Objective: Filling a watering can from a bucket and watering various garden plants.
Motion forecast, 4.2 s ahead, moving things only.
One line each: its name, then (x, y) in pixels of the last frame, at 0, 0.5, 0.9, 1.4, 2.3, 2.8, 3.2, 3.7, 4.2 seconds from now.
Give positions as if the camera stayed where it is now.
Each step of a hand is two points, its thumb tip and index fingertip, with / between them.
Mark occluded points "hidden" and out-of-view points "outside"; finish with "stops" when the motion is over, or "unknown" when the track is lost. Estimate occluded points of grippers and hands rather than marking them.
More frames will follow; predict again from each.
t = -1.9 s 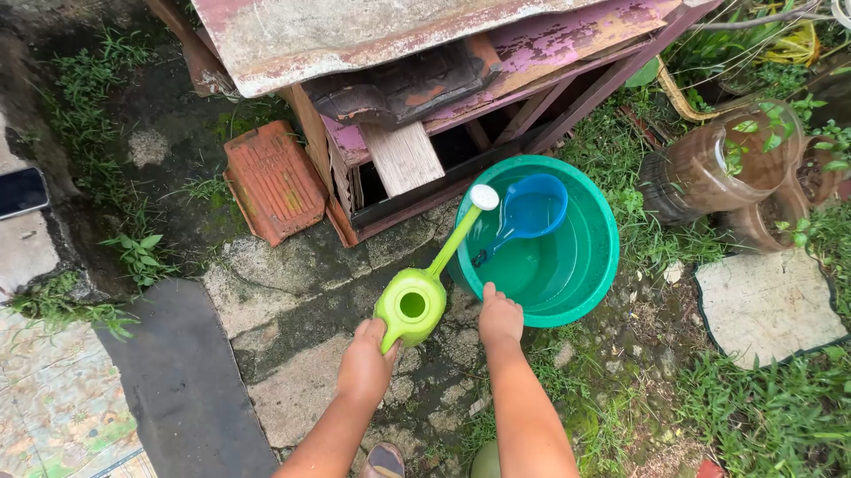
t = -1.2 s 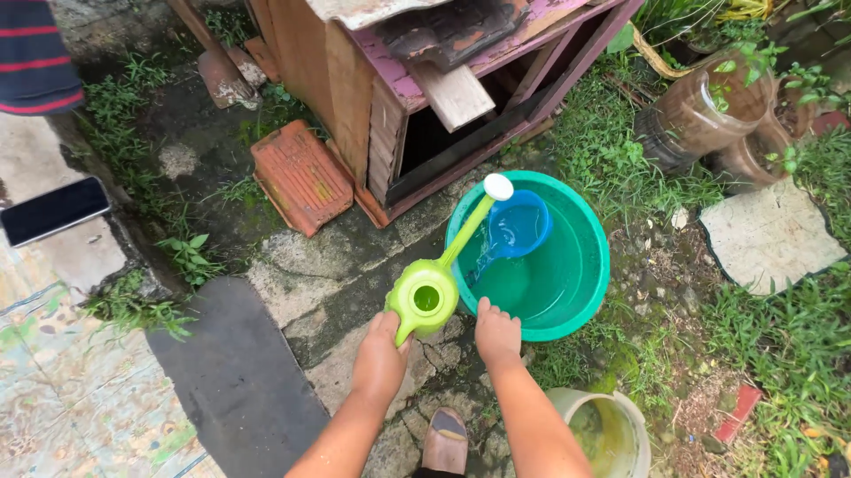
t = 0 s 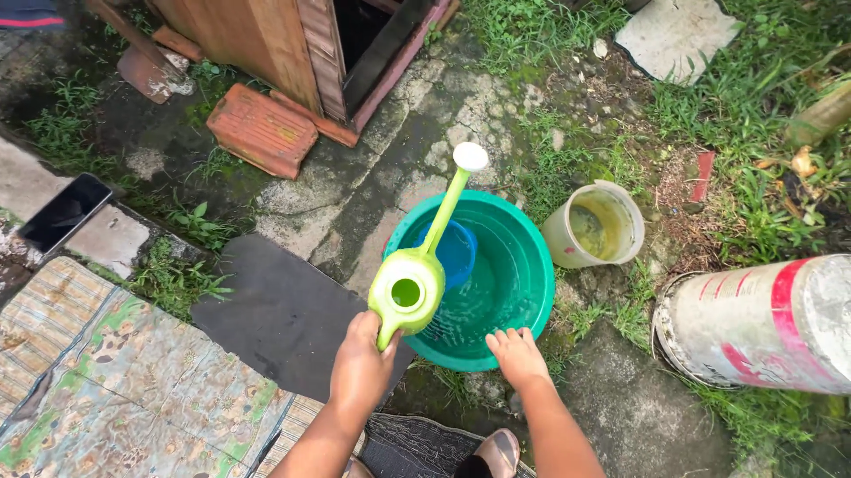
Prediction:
lime green watering can: (408, 288) (486, 288) (472, 280) (477, 287) (467, 303) (466, 315) (473, 332) (478, 338) (479, 342)
teal green plastic bucket: (469, 280) (497, 321) stops
blue plastic water dipper: (451, 255) (509, 284) (505, 279) (524, 291) (514, 301) (535, 311) (547, 325) (550, 318) (561, 312)
left hand: (400, 332)/(380, 338) (475, 325)/(456, 326) (466, 316)/(448, 317) (468, 326)/(454, 324) (466, 336)/(443, 335) (467, 344)/(444, 338) (472, 357)/(448, 346) (479, 361)/(455, 344) (480, 363)/(455, 347)
right hand: (508, 352)/(493, 342) (559, 371)/(544, 360) (465, 325)/(494, 324) (508, 341)/(516, 339) (494, 337)/(491, 336) (521, 348)/(522, 354) (541, 373)/(539, 376) (542, 371)/(541, 379) (554, 374)/(553, 384)

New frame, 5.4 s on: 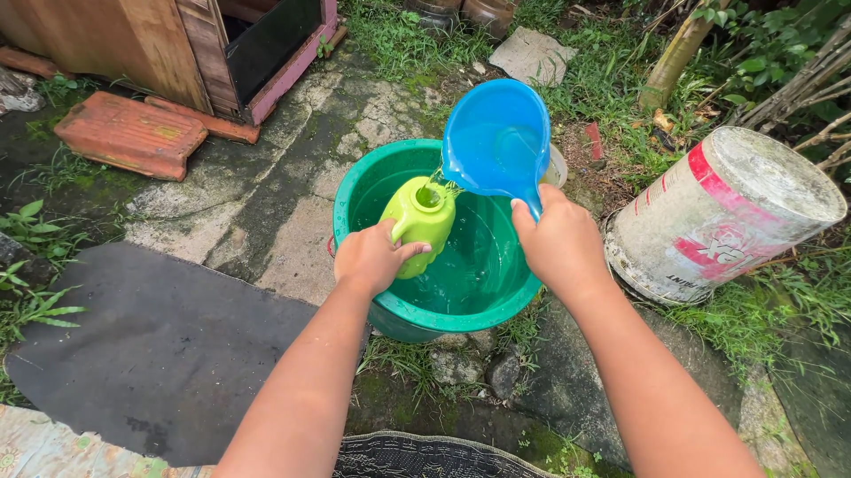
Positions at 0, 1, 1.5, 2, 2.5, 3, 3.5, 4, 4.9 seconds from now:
lime green watering can: (419, 222) (417, 219) (418, 214) (399, 193) (400, 195) (396, 192) (413, 208) stops
blue plastic water dipper: (497, 141) (476, 136) (476, 132) (475, 218) (444, 239) (474, 211) (492, 163) (495, 145) (504, 117)
left hand: (427, 245)/(391, 250) (426, 239)/(391, 246) (425, 233)/(391, 243) (415, 219)/(386, 239) (414, 218)/(387, 239) (409, 214)/(385, 234) (423, 227)/(396, 240) stops
right hand: (517, 205)/(537, 199) (495, 214)/(517, 198) (494, 218)/(514, 191) (482, 256)/(488, 256) (456, 290)/(457, 289) (477, 235)/(481, 253) (512, 205)/(512, 222) (520, 190)/(533, 209) (534, 166)/(557, 172)

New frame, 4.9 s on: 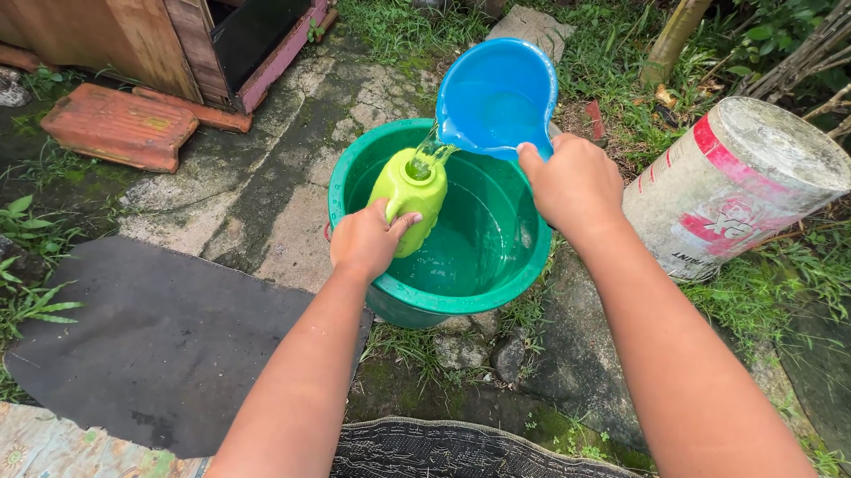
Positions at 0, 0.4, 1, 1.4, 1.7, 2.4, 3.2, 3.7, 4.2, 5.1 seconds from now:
blue plastic water dipper: (497, 100) (495, 92) (495, 69) (485, 68) (470, 72) (479, 200) (490, 201) (470, 118) (466, 93) (468, 205)
right hand: (529, 149)/(553, 155) (530, 144)/(557, 157) (527, 130)/(563, 140) (516, 134)/(552, 138) (498, 149)/(534, 148) (497, 231)/(504, 218) (526, 226)/(539, 216) (501, 172)/(520, 145) (498, 153)/(517, 121) (486, 230)/(484, 211)

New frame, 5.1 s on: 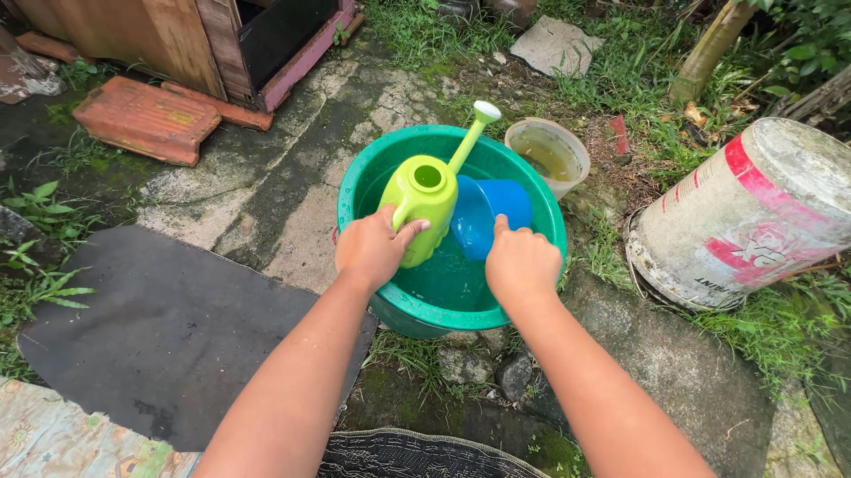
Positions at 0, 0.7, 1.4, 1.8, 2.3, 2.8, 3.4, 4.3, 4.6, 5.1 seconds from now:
lime green watering can: (419, 202) (423, 196) (438, 75) hidden hidden hidden hidden hidden hidden hidden
left hand: (427, 220)/(397, 233) (429, 230)/(419, 240) outside/(321, 48) unknown
right hand: (504, 242)/(503, 222) (410, 203)/(433, 200) (447, 185)/(531, 143) unknown

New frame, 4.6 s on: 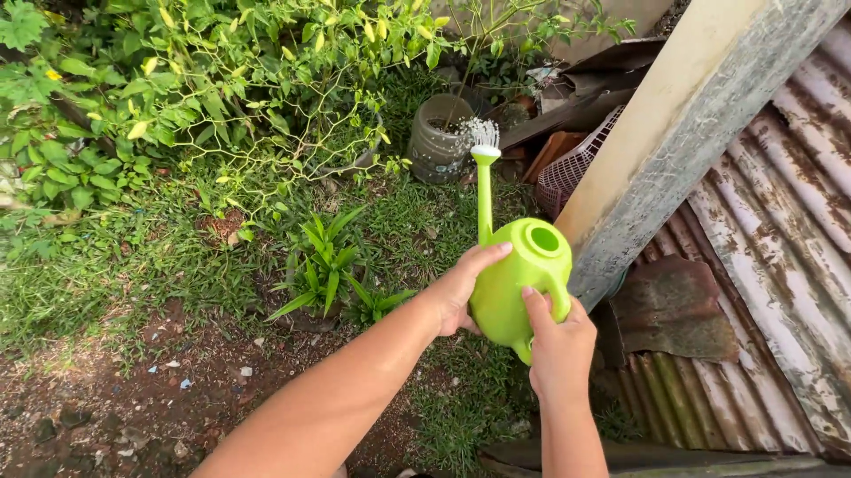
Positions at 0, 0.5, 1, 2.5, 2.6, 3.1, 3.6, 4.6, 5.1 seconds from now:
lime green watering can: (519, 283) (546, 178) (564, 155) (560, 138) (563, 134) (562, 148) (568, 158) (623, 126) (625, 101)
left hand: (505, 245)/(509, 256) (522, 176)/(506, 177) (549, 153)/(537, 158) (543, 132)/(541, 143) (555, 122)/(534, 143) (553, 131)/(526, 158) (559, 146)/(536, 161) (561, 171)/(549, 149) (563, 157)/(552, 132)
right hand: (530, 291)/(541, 310) (553, 187)/(564, 194) (565, 158)/(579, 162) (561, 139)/(572, 142) (561, 137)/(577, 143) (559, 149)/(573, 153) (569, 159)/(580, 162) (631, 115)/(639, 114) (632, 86)/(641, 84)

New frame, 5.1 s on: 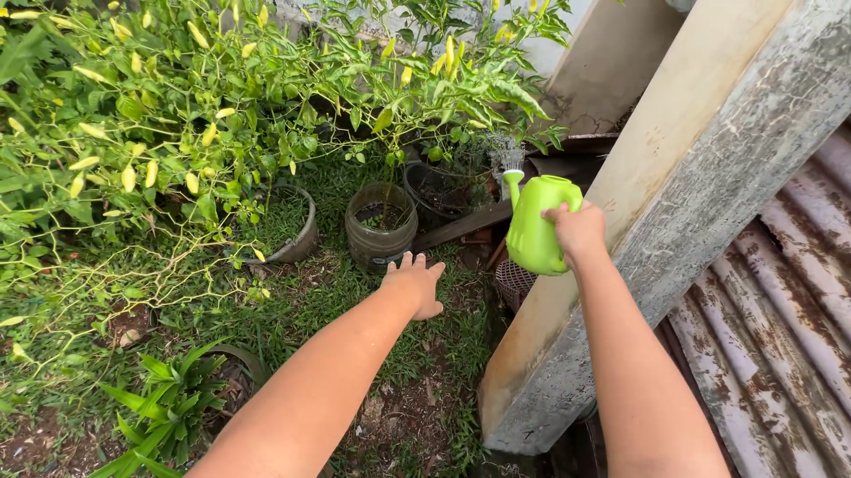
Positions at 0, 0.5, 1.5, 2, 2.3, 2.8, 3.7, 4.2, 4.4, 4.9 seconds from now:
lime green watering can: (543, 226) (542, 227) (496, 282) (529, 276) (496, 300) (412, 289) (309, 299) (219, 321) (164, 338) (110, 407)
left hand: (442, 306)/(440, 265) (436, 295)/(434, 246) (388, 312)/(369, 268) (374, 315)/(355, 271) (347, 319)/(328, 278) (289, 328)/(269, 290) (151, 369)/(140, 326) (30, 383)/(35, 327) (9, 398)/(35, 331) (36, 421)/(41, 365)
right hand: (549, 209)/(562, 206) (546, 213)/(562, 209) (505, 278)/(518, 270) (540, 272)/(564, 273) (507, 296)/(532, 295) (421, 288)/(444, 283) (311, 296)/(334, 288) (219, 316)/(241, 317) (169, 335)/(189, 342) (122, 415)/(143, 427)

